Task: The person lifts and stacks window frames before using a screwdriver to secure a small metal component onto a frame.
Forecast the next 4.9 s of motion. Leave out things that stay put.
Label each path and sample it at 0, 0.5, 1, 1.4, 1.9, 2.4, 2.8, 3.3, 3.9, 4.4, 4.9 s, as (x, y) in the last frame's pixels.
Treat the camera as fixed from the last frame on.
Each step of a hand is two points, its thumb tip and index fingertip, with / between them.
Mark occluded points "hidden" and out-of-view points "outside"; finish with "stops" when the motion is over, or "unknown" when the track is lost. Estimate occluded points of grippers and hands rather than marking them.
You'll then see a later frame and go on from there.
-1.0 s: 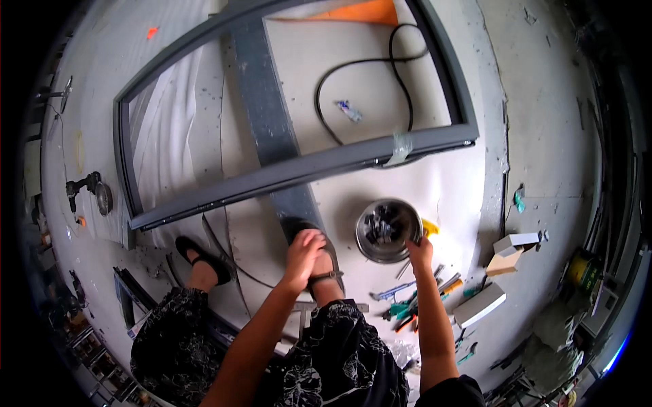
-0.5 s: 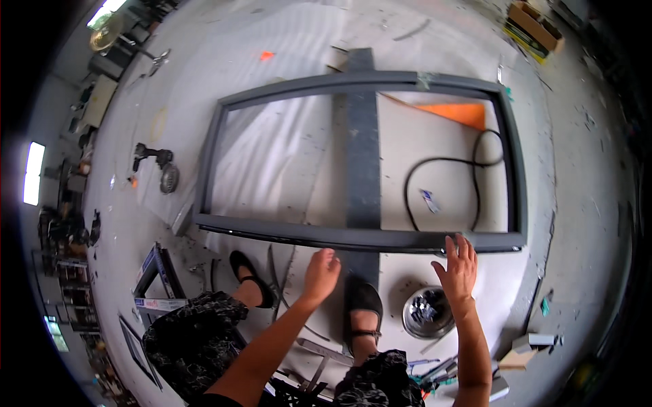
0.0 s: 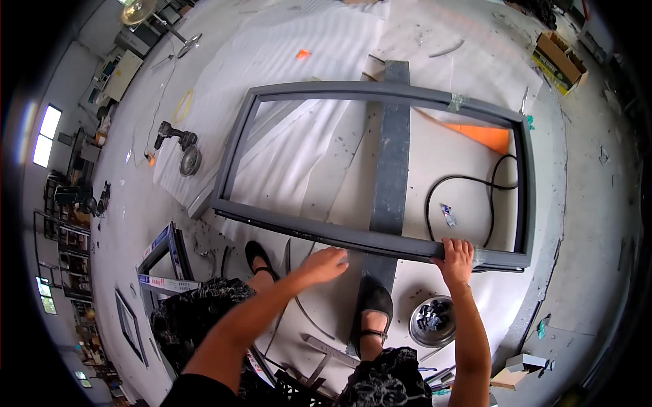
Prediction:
left hand: (344, 266)/(341, 257) (201, 345)/(181, 325) (215, 398)/(184, 383) (220, 387)/(192, 369) (219, 379)/(191, 361) (209, 368)/(179, 348) (227, 362)/(238, 352) (234, 307)/(255, 305) (273, 337)/(274, 328) (289, 307)/(281, 287) (405, 296)/(404, 303)
right hand: (436, 260)/(447, 242) (438, 286)/(446, 273) (403, 367)/(412, 310) (271, 360)/(288, 348) outside (441, 402)/(452, 397) outside (453, 368)/(435, 351) (403, 347)/(417, 347) (545, 150)/(545, 165) (529, 98)/(530, 99)

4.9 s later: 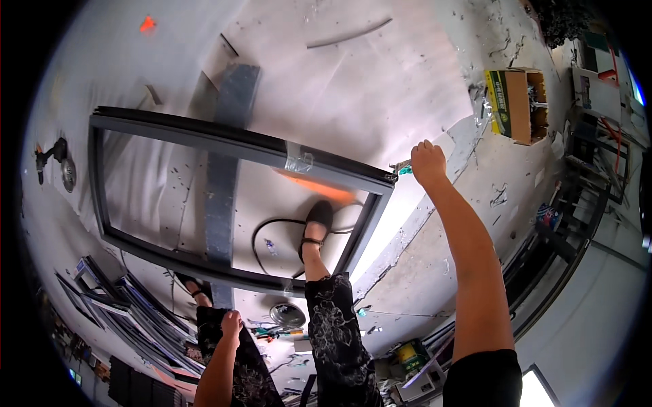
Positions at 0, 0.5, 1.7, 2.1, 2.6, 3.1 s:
small metal hardware piece: (402, 165) (394, 181) hidden (294, 346) hidden hidden
left hand: (232, 312)/(233, 315) (227, 286)/(236, 290) (214, 335)/(209, 328) (238, 394)/(212, 379) (228, 386)/(210, 378) (180, 385)/(175, 375)
right hand: (413, 159)/(414, 157) (394, 200)/(396, 204) (317, 354)/(323, 328) (293, 349)/(299, 334) (247, 316)/(255, 307) (206, 360)/(206, 339)

